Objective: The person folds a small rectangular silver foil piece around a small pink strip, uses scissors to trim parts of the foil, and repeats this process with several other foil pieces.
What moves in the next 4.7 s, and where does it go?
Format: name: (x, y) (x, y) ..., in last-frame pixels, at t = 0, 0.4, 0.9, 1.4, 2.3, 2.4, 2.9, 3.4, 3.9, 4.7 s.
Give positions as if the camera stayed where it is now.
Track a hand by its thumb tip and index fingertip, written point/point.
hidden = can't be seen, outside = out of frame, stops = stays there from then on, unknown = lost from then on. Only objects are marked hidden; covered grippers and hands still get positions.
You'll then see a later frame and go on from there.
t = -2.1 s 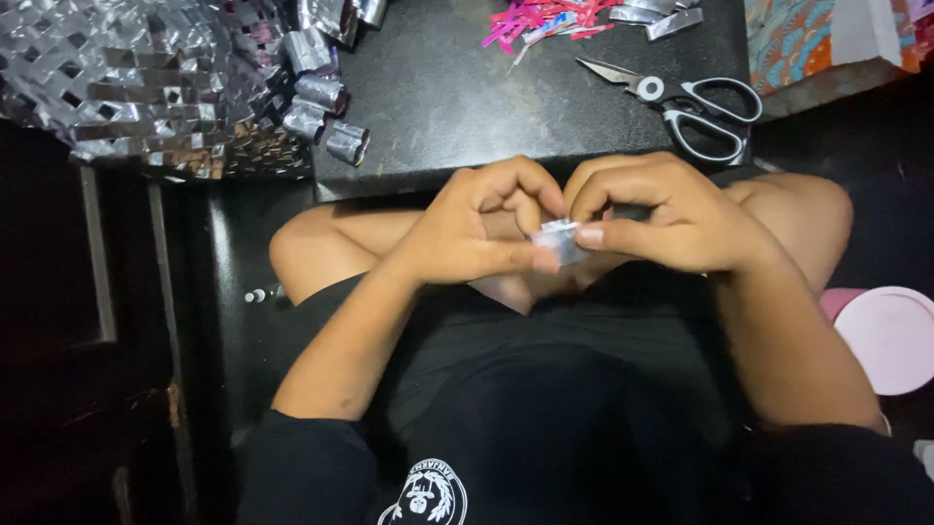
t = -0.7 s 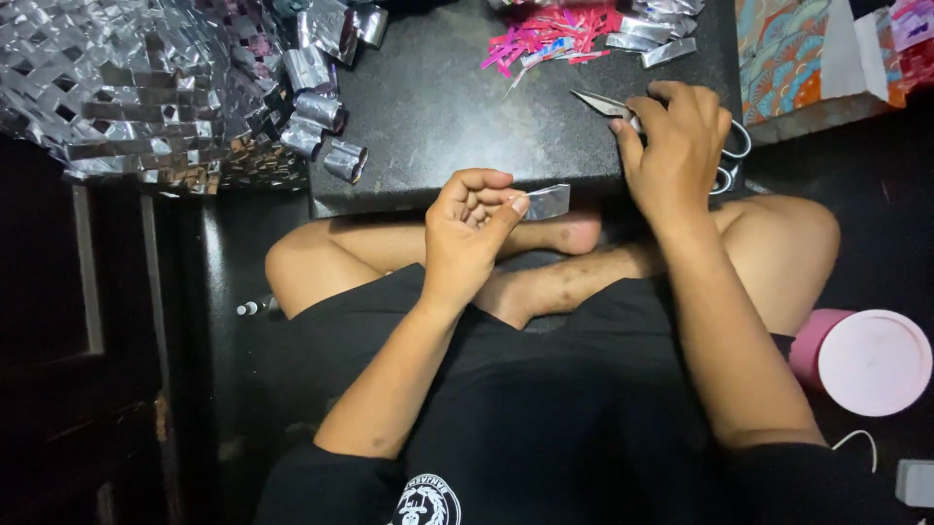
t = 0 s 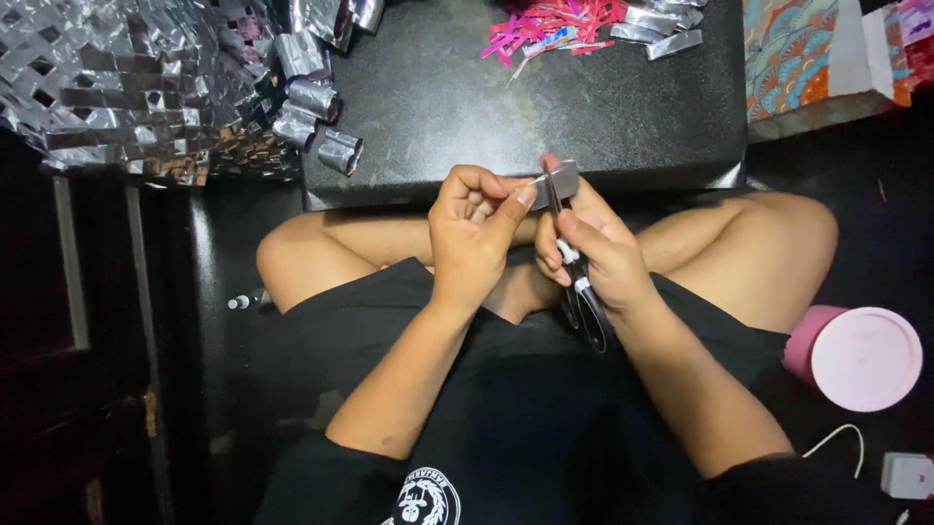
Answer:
small folded silver foil piece: (550, 185) (535, 200) (497, 179) (544, 178) (548, 197) (550, 190) (528, 195) (543, 195) (561, 195) (572, 194)
black and grey scissors: (572, 264) (562, 273) (702, 190) (604, 220) (586, 255) (603, 250) (656, 108) stops
left hand: (530, 189)/(503, 187) (532, 197)/(524, 187) (474, 182)/(484, 207) (562, 207)/(534, 173) (536, 207)/(520, 175) (532, 208)/(515, 188) (522, 230)/(510, 190) (551, 221)/(532, 174) (564, 219)/(555, 181) (558, 219)/(562, 183)
right hand: (563, 214)/(540, 156) (550, 219)/(518, 204) (741, 120)/(730, 72) (577, 177)/(577, 176) (566, 205)/(541, 184) (582, 189)/(563, 169) (601, 91)/(596, 49) (550, 217)/(555, 170) (558, 209)/(566, 165) (571, 200)/(570, 162)

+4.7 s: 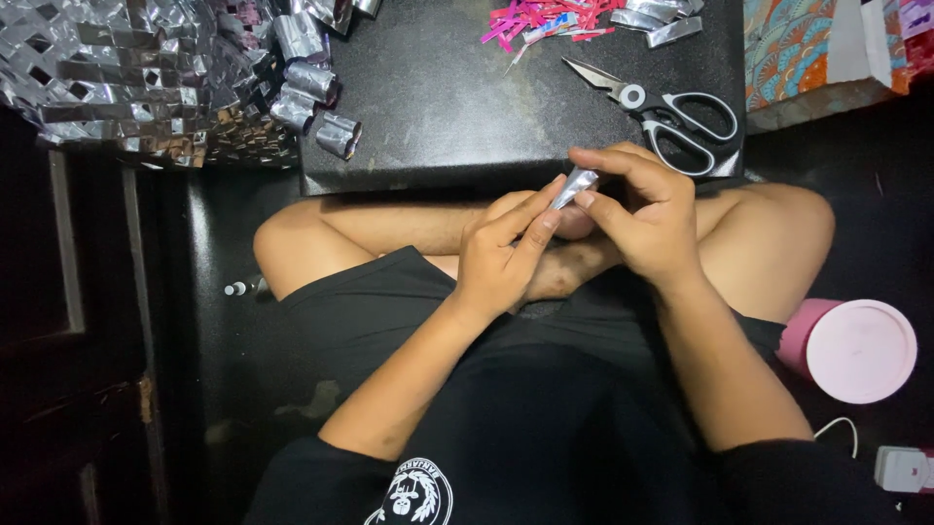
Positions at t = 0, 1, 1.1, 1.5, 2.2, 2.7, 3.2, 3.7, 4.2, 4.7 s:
small folded silver foil piece: (572, 191) (554, 180) (554, 187) (553, 207) (549, 245) (555, 285) (569, 283) (576, 280) (550, 234) (559, 194)
left hand: (558, 216)/(562, 180) (539, 198)/(530, 170) (540, 199)/(535, 179) (524, 210)/(530, 139) (527, 222)/(526, 241) (523, 274)/(526, 290) (541, 304)/(540, 309) (566, 314)/(549, 302) (529, 230)/(528, 256) (537, 215)/(544, 197)
right hand: (571, 197)/(570, 159) (608, 179)/(608, 147) (615, 171)/(588, 176) (589, 182)/(579, 206) (586, 238)/(579, 248) (582, 301)/(583, 281) (576, 251)/(581, 245) (585, 234)/(594, 228) (549, 227)/(564, 241) (583, 190)/(566, 166)

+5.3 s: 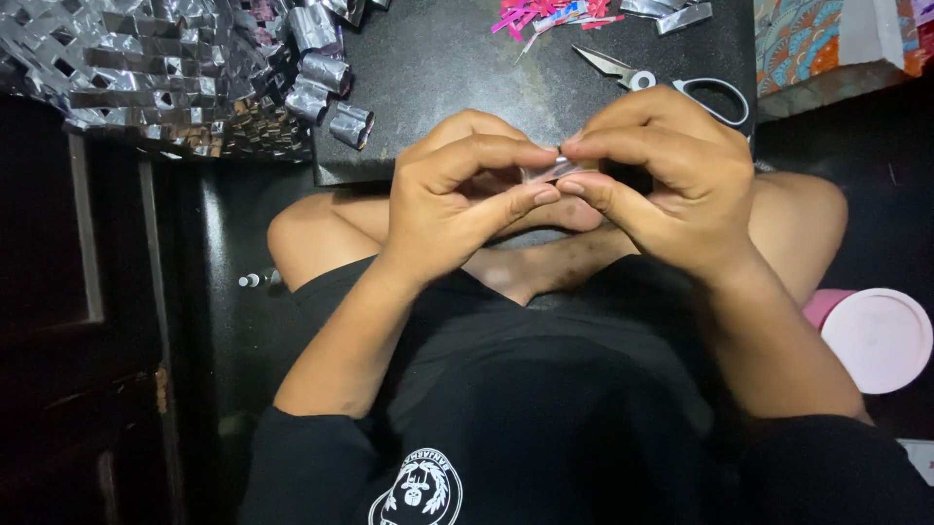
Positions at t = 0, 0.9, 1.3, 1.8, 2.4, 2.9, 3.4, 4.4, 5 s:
small folded silver foil piece: (552, 171) (550, 191) (558, 188) (560, 172) (561, 164) (564, 155) (556, 161) (559, 162) (525, 142)
left hand: (551, 194)/(546, 158) (548, 205)/(515, 194) (540, 204)/(522, 201) (550, 198)/(554, 159) (538, 173)/(530, 164) (542, 172)/(545, 153) (549, 177)/(542, 155) (543, 179)/(535, 175) (512, 159)/(496, 157)
right hand: (562, 179)/(574, 149) (561, 199)/(582, 186) (580, 198)/(602, 196) (575, 178)/(576, 156) (580, 169)/(588, 142) (590, 156)/(588, 136) (574, 178)/(576, 154) (591, 176)/(591, 170) (589, 86)/(612, 48)

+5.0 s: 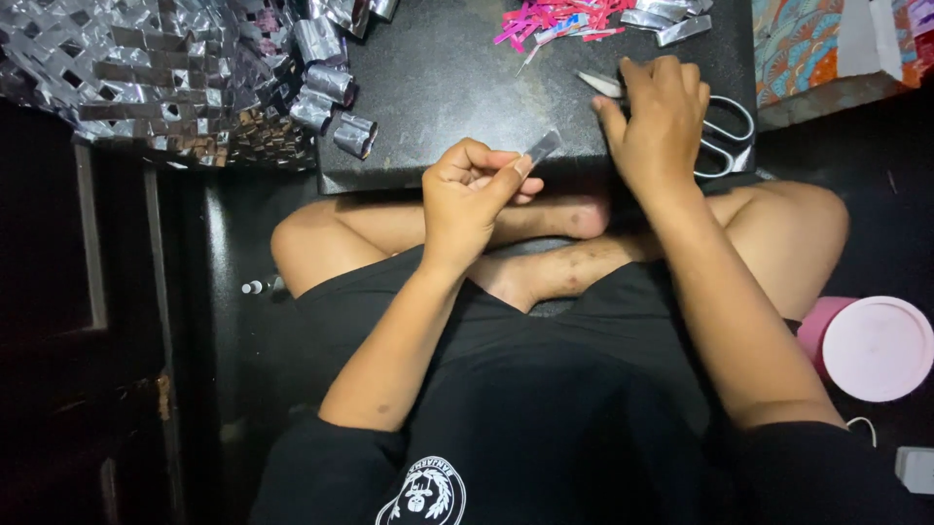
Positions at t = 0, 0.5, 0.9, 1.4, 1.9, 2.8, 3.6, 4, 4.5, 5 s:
small folded silver foil piece: (536, 153) (539, 166) (525, 171) (546, 179) (552, 152) (566, 182) (527, 167) (536, 171) (557, 161) (559, 223)
black and grey scissors: (667, 112) (587, 234) (661, 178) (611, 210) (600, 226) (591, 250) (682, 140) (643, 94) stops
left hand: (522, 170)/(506, 168) (526, 176)/(495, 185) (512, 183)/(478, 222) (537, 189)/(531, 167) (534, 178)/(531, 155) (552, 189)/(545, 184) (510, 183)/(512, 195) (517, 190)/(519, 195) (553, 195)/(540, 151) (541, 239)/(533, 234)
right hand: (600, 99)/(622, 63) (554, 199)/(534, 137) (656, 102)/(636, 62) (566, 170)/(569, 169) (561, 211)/(576, 159) (568, 195)/(537, 165) (646, 95)/(643, 46) (594, 107)/(581, 64) (571, 175)/(573, 147) (576, 242)/(579, 231)

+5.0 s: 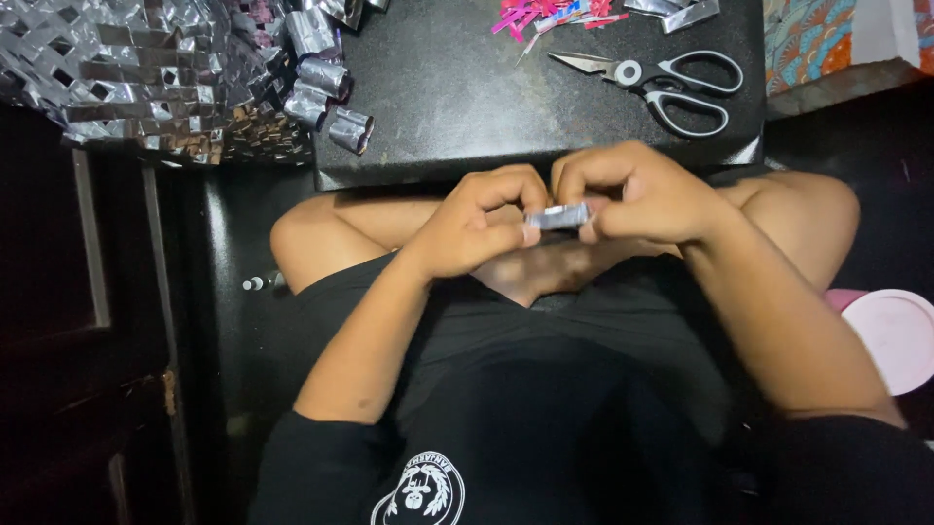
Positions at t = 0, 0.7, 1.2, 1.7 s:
small folded silver foil piece: (558, 217) (565, 232) (571, 191) (568, 184)
left hand: (539, 234)/(531, 229) (554, 245)/(548, 239) (538, 200)/(528, 177) (541, 205)/(536, 177)
right hand: (576, 236)/(579, 225) (579, 240)/(593, 243) (587, 188)/(599, 167) (593, 191)/(593, 155)

